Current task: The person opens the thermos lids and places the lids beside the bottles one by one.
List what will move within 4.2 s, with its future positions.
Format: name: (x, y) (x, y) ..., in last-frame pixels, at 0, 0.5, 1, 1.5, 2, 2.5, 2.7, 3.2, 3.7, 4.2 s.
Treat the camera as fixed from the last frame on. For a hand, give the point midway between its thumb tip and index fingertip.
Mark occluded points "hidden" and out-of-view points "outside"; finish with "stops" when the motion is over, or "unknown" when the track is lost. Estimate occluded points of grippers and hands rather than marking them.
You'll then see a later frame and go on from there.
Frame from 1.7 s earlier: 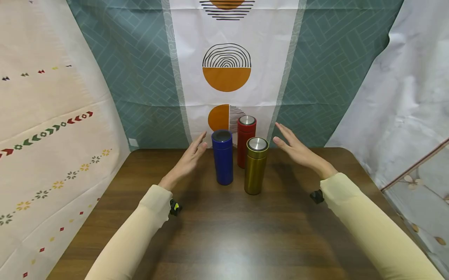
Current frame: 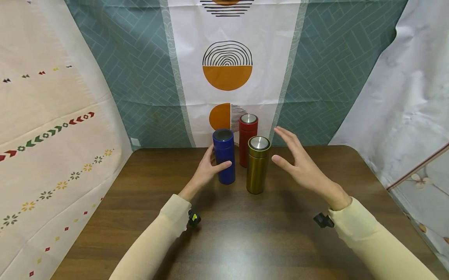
blue thermos bottle: (226, 165) (225, 164) (225, 165) (226, 173) (235, 184) (243, 193) (245, 197) (247, 201) stops
blue thermos lid with black top: (223, 138) (223, 138) (224, 139) (224, 145) (233, 154) (243, 162) (246, 166) (250, 172) stops
left hand: (221, 150) (223, 150) (223, 151) (225, 158) (234, 168) (243, 174) (246, 178) (249, 184) (248, 187) (248, 189)

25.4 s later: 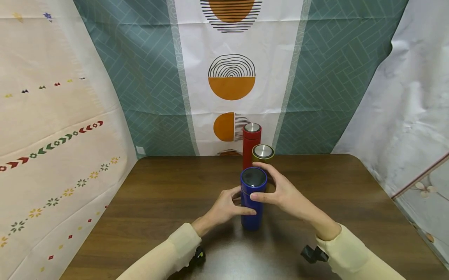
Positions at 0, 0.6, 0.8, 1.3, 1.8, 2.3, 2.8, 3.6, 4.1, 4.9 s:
blue thermos bottle: (252, 208) (252, 209) (252, 209) (252, 208) (252, 208) (252, 208) (252, 208) (252, 208) (252, 207) (238, 196)

